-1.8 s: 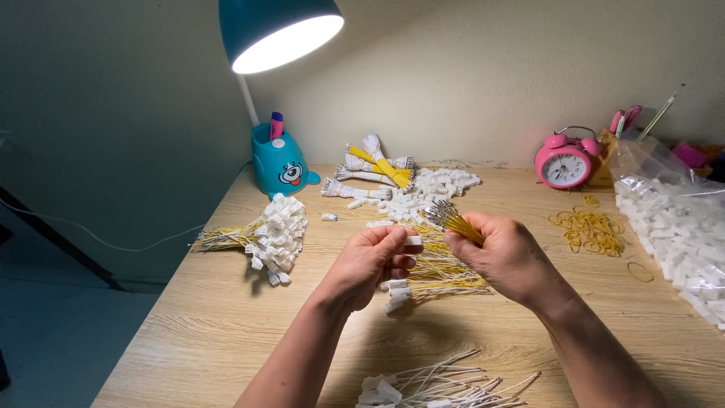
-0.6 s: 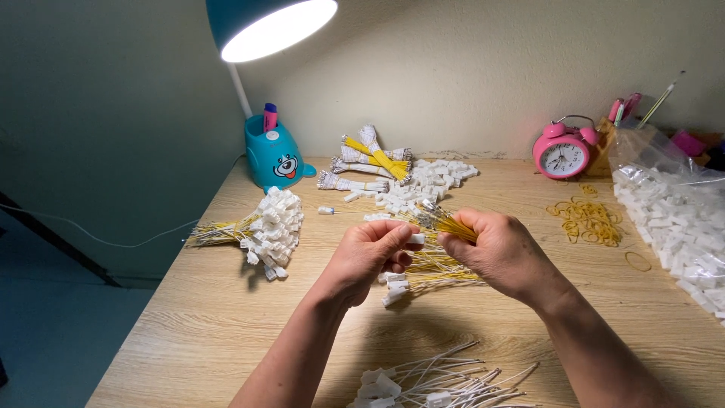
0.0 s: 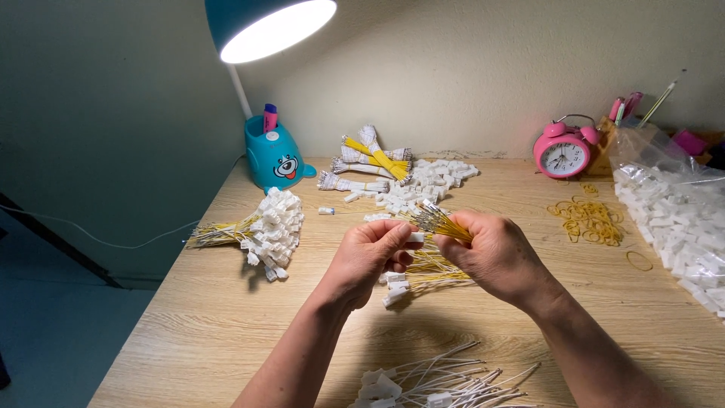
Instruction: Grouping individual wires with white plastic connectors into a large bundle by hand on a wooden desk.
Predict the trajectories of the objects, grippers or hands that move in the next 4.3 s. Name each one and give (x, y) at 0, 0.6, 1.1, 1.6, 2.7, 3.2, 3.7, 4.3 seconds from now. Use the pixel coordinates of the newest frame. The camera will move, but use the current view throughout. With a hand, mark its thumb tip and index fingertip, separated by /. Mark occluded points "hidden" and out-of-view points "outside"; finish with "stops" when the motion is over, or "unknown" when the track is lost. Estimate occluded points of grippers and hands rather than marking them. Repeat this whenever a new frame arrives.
bundle of yellow wires with metal terminals: (452, 229) (451, 229) (447, 230) (533, 182) (510, 190) (482, 210) (465, 225) (467, 220)
white connector with wire: (416, 237) (418, 238) (418, 236) (385, 224) hidden hidden hidden hidden
white connector with wire: hidden hidden hidden hidden (455, 400) (416, 230) stops
left hand: (411, 224)/(416, 229) (412, 225)/(416, 229) (413, 224)/(416, 229) (382, 210)/(382, 204) outside/(442, 396) (424, 238)/(424, 219) (424, 237)/(425, 230) (410, 231)/(415, 217)
right hand: (442, 243)/(445, 247) (440, 242)/(446, 245) (435, 241)/(440, 245) (508, 182)/(506, 199) (488, 197)/(491, 216) (460, 216)/(464, 228) (436, 233)/(435, 242) (449, 234)/(451, 240)

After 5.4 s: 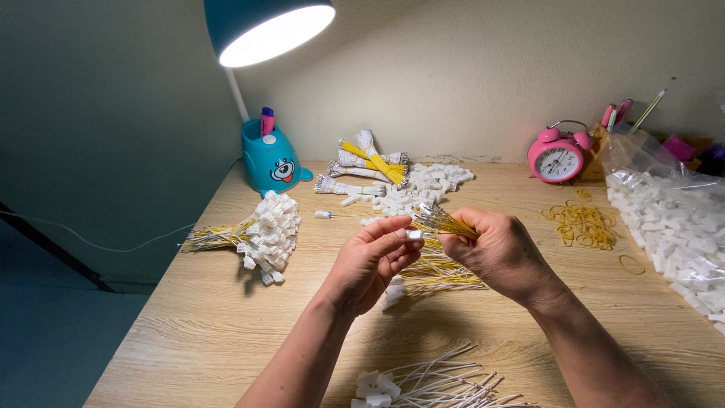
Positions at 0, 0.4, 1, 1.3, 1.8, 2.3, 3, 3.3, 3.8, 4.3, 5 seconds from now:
bundle of yellow wires with metal terminals: (455, 228) (454, 231) (453, 233) (453, 231) (453, 232) (446, 237) (478, 217) (447, 240) (444, 236) (455, 230) (471, 230)
white connector with wire: (413, 235) (417, 239) (416, 238) (417, 239) (419, 239) (418, 242) (389, 231) hidden hidden hidden hidden
left hand: (405, 234)/(410, 219) (409, 237)/(411, 224) (409, 238)/(411, 222) (409, 239)/(411, 224) (410, 239)/(412, 223) (411, 240)/(413, 228) (387, 235)/(388, 221) (410, 229)/(409, 217) (406, 227)/(408, 226) (405, 235)/(407, 233) (391, 370)/(396, 368)
right hand: (448, 245)/(454, 249) (445, 246)/(446, 242) (443, 249)/(445, 244) (445, 247)/(448, 243) (444, 245)/(446, 243) (436, 248)/(436, 243) (457, 214)/(453, 235) (430, 242)/(432, 259) (429, 232)/(434, 253) (429, 240)/(438, 244) (447, 242)/(455, 254)

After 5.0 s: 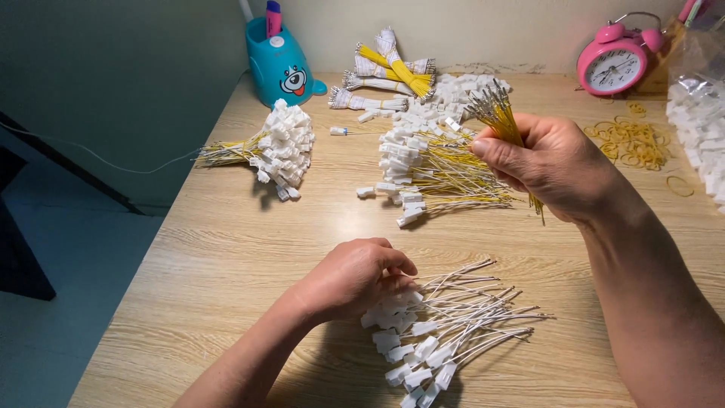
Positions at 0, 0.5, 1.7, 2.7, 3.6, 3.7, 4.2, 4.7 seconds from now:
bundle of yellow wires with metal terminals: (507, 133) (515, 128) (496, 137) (493, 141) (489, 144) (488, 143) (482, 143) (477, 146)
white connector with wire: (403, 288) (414, 288) (432, 157) (432, 158) (437, 160) stops
left hand: (406, 280)/(411, 279) (416, 292)/(412, 286) (424, 147)/(433, 145) (423, 149)/(432, 147) (430, 151)/(437, 149) stops
right hand: (478, 147)/(485, 161) (484, 147)/(491, 162) (475, 159)/(480, 167) (477, 162)/(482, 173) (475, 162)/(482, 172) (473, 162)/(480, 171) (464, 161)/(471, 169) (465, 159)/(472, 169)

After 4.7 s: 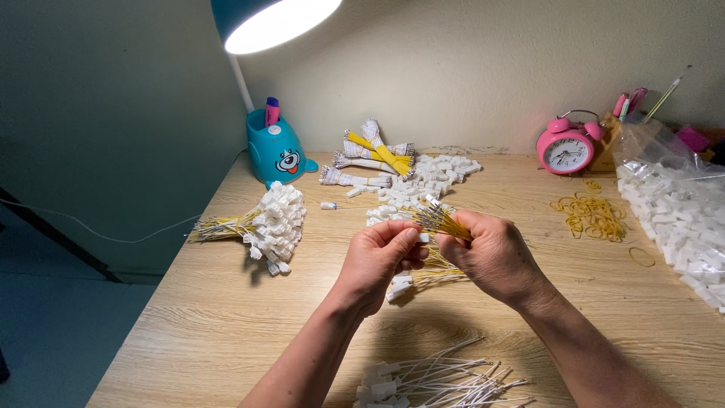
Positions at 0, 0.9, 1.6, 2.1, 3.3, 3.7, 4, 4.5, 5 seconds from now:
bundle of yellow wires with metal terminals: (453, 227) (519, 209) (461, 245) (455, 228) (457, 231) (456, 238) (460, 237) (472, 217) (461, 225)
white connector with wire: (423, 238) (397, 228) hidden hidden hidden hidden hidden hidden hidden
white connector with wire: hidden hidden hidden hidden (388, 365) (392, 366) (376, 340) (404, 231) (409, 239)
left hand: (415, 231)/(420, 227) (392, 229)/(395, 215) (435, 235)/(432, 220) (413, 223)/(418, 217) (371, 364)/(373, 348) (381, 368)/(385, 359) (377, 349)/(385, 335) (419, 245)/(420, 221) (422, 251)/(418, 228)
right hand: (444, 238)/(450, 247) (502, 201)/(483, 206) (454, 249)/(446, 267) (441, 235)/(435, 240) (442, 236)/(446, 255) (443, 244)/(450, 262) (445, 243)/(455, 264) (463, 235)/(465, 253) (450, 238)/(457, 252)

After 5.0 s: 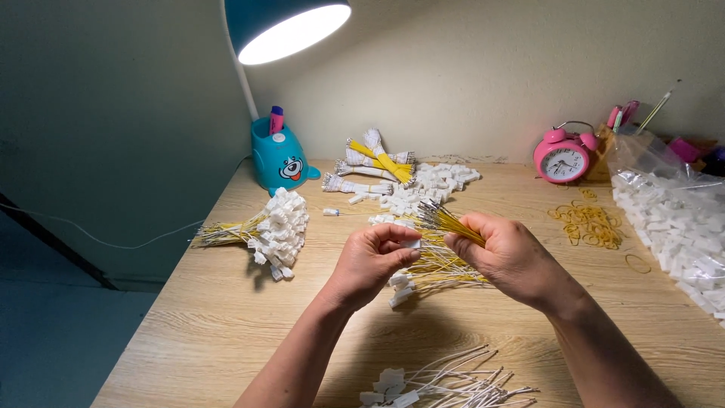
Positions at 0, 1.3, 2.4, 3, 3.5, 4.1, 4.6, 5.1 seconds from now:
bundle of yellow wires with metal terminals: (462, 230) (457, 232) (443, 237) (442, 235) (550, 175) (526, 182) (483, 212) (460, 235)
white connector with wire: (411, 244) (415, 244) (410, 243) (413, 245) (393, 248) hidden hidden hidden
white connector with wire: hidden hidden hidden hidden (392, 375) (396, 377) (417, 286) (422, 236)
left hand: (423, 255)/(420, 234) (427, 256)/(423, 234) (421, 252)/(418, 237) (427, 251)/(425, 238) (400, 256)/(403, 237) (389, 386)/(395, 371) (417, 292)/(424, 283) (428, 232)/(429, 223)
right hand: (452, 242)/(458, 256) (454, 253)/(454, 253) (441, 252)/(438, 251) (434, 246)/(438, 250) (529, 176)/(520, 188) (511, 187)/(502, 206) (475, 226)/(461, 235) (445, 239)/(454, 262)

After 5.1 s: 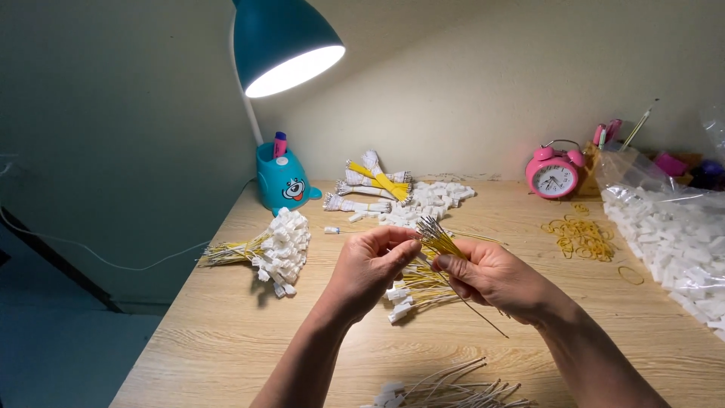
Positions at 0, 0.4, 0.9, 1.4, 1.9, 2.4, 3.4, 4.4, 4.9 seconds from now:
bundle of yellow wires with metal terminals: (449, 247) (445, 240) (442, 246) (438, 247) (442, 243) (456, 235) (462, 239) (459, 241) (453, 245)
white connector with wire: (415, 249) (413, 251) (414, 251) (420, 258) (424, 258) (426, 259) (416, 248) (419, 250) (422, 254)
right hand: (435, 251)/(444, 273) (432, 246)/(432, 256) (431, 253)/(433, 265) (429, 254)/(432, 266) (424, 246)/(429, 259) (431, 247)/(436, 252) (450, 256)/(455, 265) (448, 259)/(456, 269) (442, 261)/(446, 268)

